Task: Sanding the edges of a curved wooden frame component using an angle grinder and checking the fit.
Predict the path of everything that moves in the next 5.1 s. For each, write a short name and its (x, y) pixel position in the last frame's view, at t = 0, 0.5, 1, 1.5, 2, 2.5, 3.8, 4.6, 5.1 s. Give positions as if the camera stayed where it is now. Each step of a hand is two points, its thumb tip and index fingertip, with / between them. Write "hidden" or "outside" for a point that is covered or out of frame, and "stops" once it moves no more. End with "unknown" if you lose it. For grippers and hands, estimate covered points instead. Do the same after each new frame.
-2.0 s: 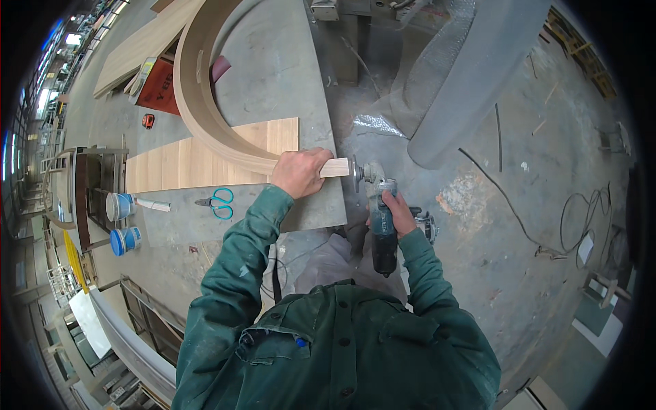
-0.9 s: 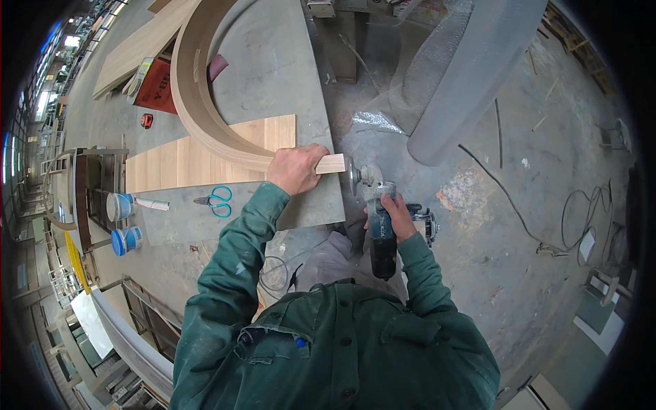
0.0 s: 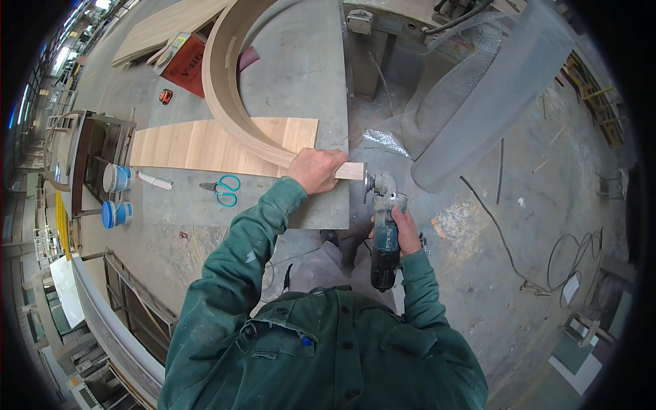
curved wooden frame: (218, 68) (213, 73) (213, 72) (221, 64) (227, 62) (228, 62) (211, 82) (213, 79) (224, 64)

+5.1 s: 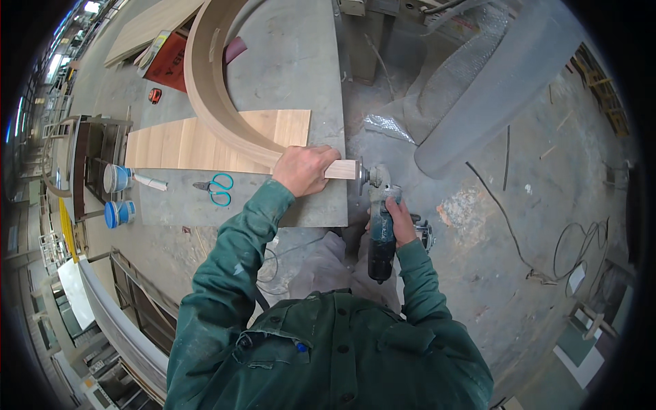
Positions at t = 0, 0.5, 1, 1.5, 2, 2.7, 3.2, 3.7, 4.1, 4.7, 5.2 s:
curved wooden frame: (202, 61) (208, 54) (205, 58) (198, 66) (194, 69) (197, 66) (202, 62) (202, 67) (203, 86) (194, 80) (174, 60)
teal angle grinder: (381, 221) (379, 220) (382, 226) (383, 224) (384, 229) (381, 226) (384, 235) (397, 249) (404, 250) (404, 246) (442, 238)
left hand: (326, 170)/(332, 161) (322, 171)/(333, 162) (325, 169)/(330, 162) (325, 168)/(329, 161) (327, 169)/(331, 159) (325, 169)/(330, 161) (322, 170)/(332, 161) (324, 177)/(332, 165) (332, 177)/(334, 169) (330, 176)/(333, 167) (353, 182)/(338, 158)
right hand: (390, 197)/(380, 199) (387, 195)/(378, 198) (392, 202)/(381, 203) (391, 200)/(382, 201) (394, 206)/(384, 199) (390, 201)/(379, 203) (394, 207)/(383, 212) (408, 227)/(394, 235) (416, 225)/(399, 235) (410, 225)/(405, 225) (466, 230)/(438, 218)

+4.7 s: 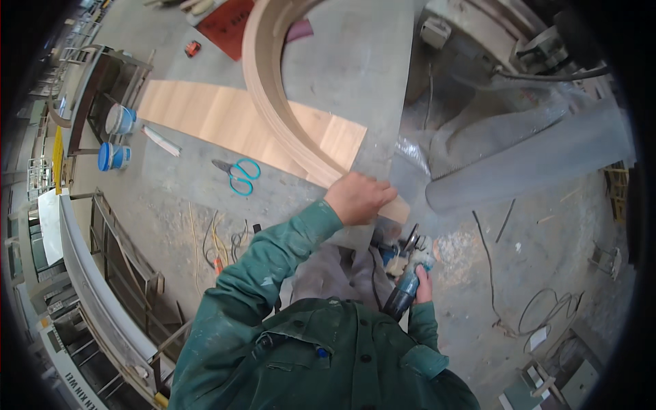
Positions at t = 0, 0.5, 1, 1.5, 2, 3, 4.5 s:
curved wooden frame: (262, 51) (255, 20) (237, 32) (225, 56) (226, 24) (117, 87) (197, 26)
teal angle grinder: (408, 281) (448, 293) (453, 295) (453, 291) (444, 282) (363, 92) (349, 65)
left hand: (375, 206)/(381, 199) (398, 222)/(394, 195) (394, 206)/(382, 167) (370, 156)/(352, 107) (167, 42)/(199, 28) (74, 143)/(112, 99) (90, 157)/(101, 140)
right hand: (420, 264)/(414, 261) (471, 286)/(450, 268) (476, 287)/(460, 267) (473, 280)/(455, 260) (457, 274)/(443, 257) (366, 114)/(389, 93) (350, 89)/(373, 70)

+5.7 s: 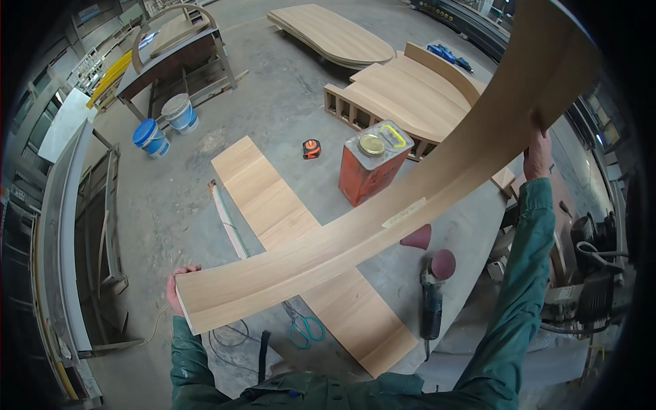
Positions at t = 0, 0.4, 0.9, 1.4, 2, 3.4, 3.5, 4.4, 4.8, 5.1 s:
curved wooden frame: (400, 213) (425, 233) (418, 255) (336, 367) (274, 338) (337, 328) (349, 315) (348, 216) (415, 323) (407, 313)
left hand: (171, 273)/(186, 272) (178, 285)/(198, 272) (242, 280)/(241, 269) (210, 191)/(206, 175) (291, 159)/(288, 142) (391, 231)/(403, 204) (409, 223)/(419, 204) (421, 207)/(442, 194) (337, 404)/(357, 396) outside/(356, 403)
right hand: (545, 120)/(531, 111) (566, 140)/(559, 134) (591, 181)/(585, 168) (566, 390)/(569, 373) outside outside outside outside outside (435, 378)/(440, 366)

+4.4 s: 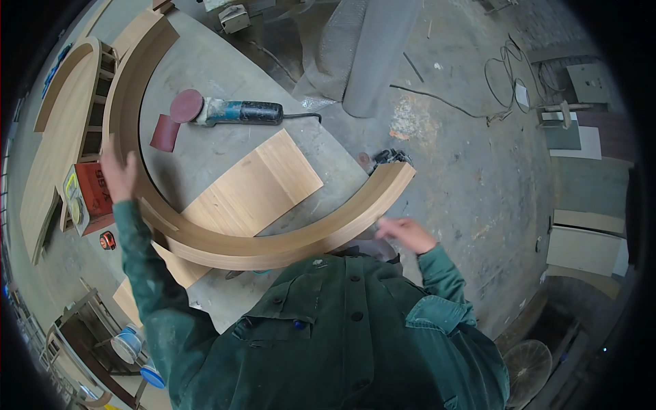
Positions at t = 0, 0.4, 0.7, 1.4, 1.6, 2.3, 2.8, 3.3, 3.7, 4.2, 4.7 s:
curved wooden frame: (154, 217) (162, 214) (177, 201) (179, 213) (174, 221) (186, 242) (186, 242) (186, 242) (188, 252) (186, 242) (202, 256)
teal angle grinder: (231, 111) (231, 111) (231, 111) (282, 108) (368, 112) (466, 186) (450, 164) (443, 186) (441, 197) (429, 188) (424, 192)
left hand: (126, 153)/(111, 134) (332, 249)/(326, 223) (350, 245)/(340, 221) (334, 252)/(321, 236) (328, 253)/(314, 240) (457, 237)/(449, 217) (457, 201)/(433, 180) (461, 220)/(437, 207) (368, 196)/(354, 188) (365, 198)/(359, 194) (372, 195)/(368, 191)
right hand: (381, 223)/(377, 233) (404, 163)/(395, 161) (331, 113)/(319, 104) (304, 120)/(289, 118) (388, 125)/(359, 127) (481, 177)/(436, 191) (449, 155)/(431, 157) (445, 169)/(429, 181) (444, 174)/(427, 195) (427, 166)/(414, 187) (420, 165)/(410, 191)

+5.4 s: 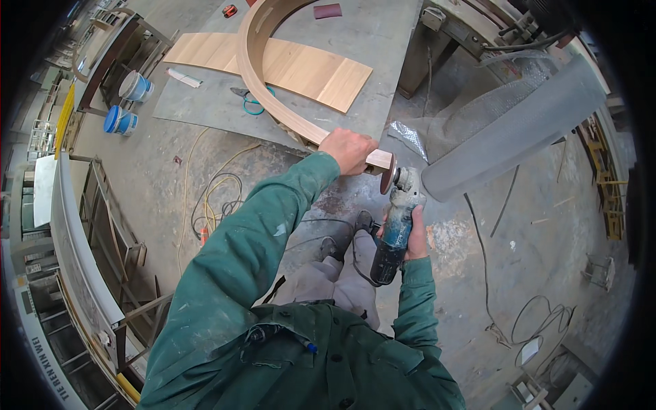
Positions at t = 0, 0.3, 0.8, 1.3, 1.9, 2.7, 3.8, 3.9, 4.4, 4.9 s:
curved wooden frame: (251, 41) (249, 41) (250, 40) (252, 41) (265, 25) (266, 23) (251, 38) (252, 38) (259, 31) (268, 24)
teal angle grinder: (397, 225) (396, 225) (392, 223) (389, 222) (386, 223) (391, 223) (398, 221) (397, 221) (386, 226) (381, 226)
right hand: (422, 204)/(389, 213) (419, 205)/(392, 208) (411, 204)/(387, 208) (409, 201)/(383, 210) (400, 200)/(382, 206) (408, 202)/(389, 201) (422, 201)/(391, 209) (421, 201)/(391, 210) (404, 204)/(383, 210) (395, 203)/(377, 208)

